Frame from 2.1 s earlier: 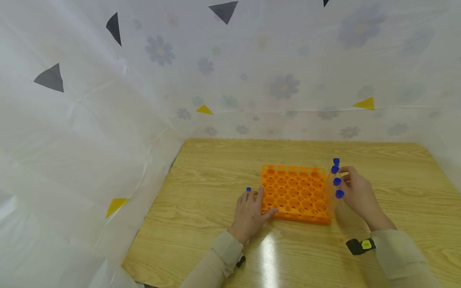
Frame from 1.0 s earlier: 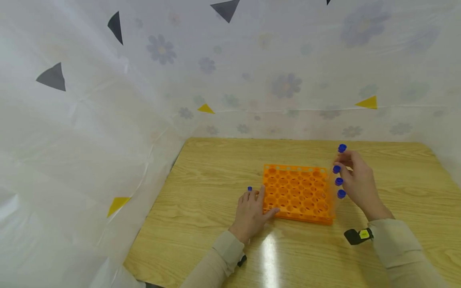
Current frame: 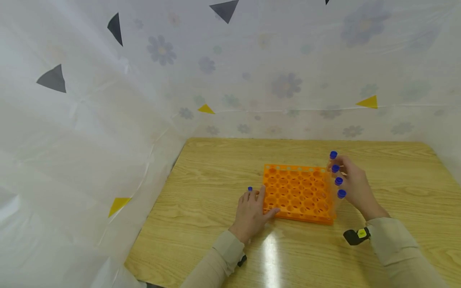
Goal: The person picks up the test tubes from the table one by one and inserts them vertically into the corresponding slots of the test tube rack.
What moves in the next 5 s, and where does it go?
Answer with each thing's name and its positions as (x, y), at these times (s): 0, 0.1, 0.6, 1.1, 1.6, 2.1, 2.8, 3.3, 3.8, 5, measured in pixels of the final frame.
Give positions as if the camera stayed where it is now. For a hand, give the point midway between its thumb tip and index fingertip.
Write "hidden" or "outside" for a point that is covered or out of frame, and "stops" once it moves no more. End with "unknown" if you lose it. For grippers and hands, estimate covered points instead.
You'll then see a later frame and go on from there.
right hand: (334, 166) (334, 167) (333, 169) (334, 170) (334, 172) (338, 179) (342, 199) (334, 210) (330, 210) (329, 211)

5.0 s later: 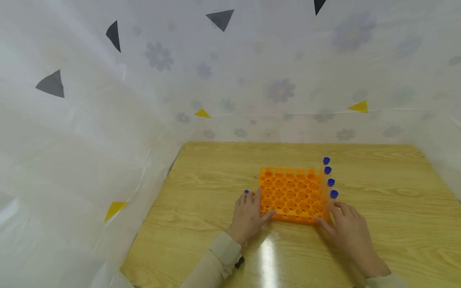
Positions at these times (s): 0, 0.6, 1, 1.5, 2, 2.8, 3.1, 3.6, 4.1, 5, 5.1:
clear test tube with blue cap: (246, 193) (246, 193) (246, 193) (251, 208) (252, 208) (250, 198) (252, 191) (264, 182) (284, 182) (309, 193) (310, 195)
left hand: (269, 199) (250, 196) (248, 205) (252, 210) (252, 213) (252, 203) (253, 195) (265, 189) (287, 191) (315, 199) (316, 200)

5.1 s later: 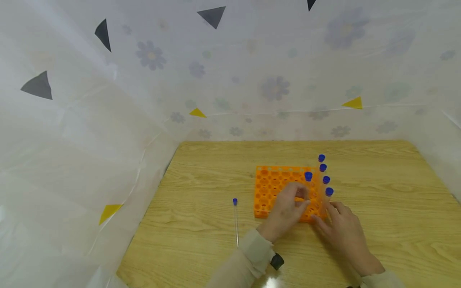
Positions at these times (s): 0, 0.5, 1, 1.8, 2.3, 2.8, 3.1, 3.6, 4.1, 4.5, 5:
clear test tube with blue cap: (305, 194) (308, 199) stops
left hand: (312, 198) (314, 203) (314, 206) (312, 203) (302, 196) (278, 191) (263, 189) (247, 192) (236, 201) (237, 210) (237, 216)

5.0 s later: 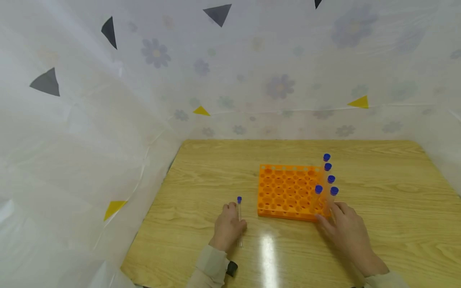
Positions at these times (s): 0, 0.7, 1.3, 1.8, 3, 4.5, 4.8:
clear test tube with blue cap: (240, 219) (242, 215) (244, 208) (250, 197) (291, 176) (310, 183) (311, 186)
left hand: (240, 215) (243, 216) (247, 207) (254, 198) (296, 181) (317, 185) (317, 187)

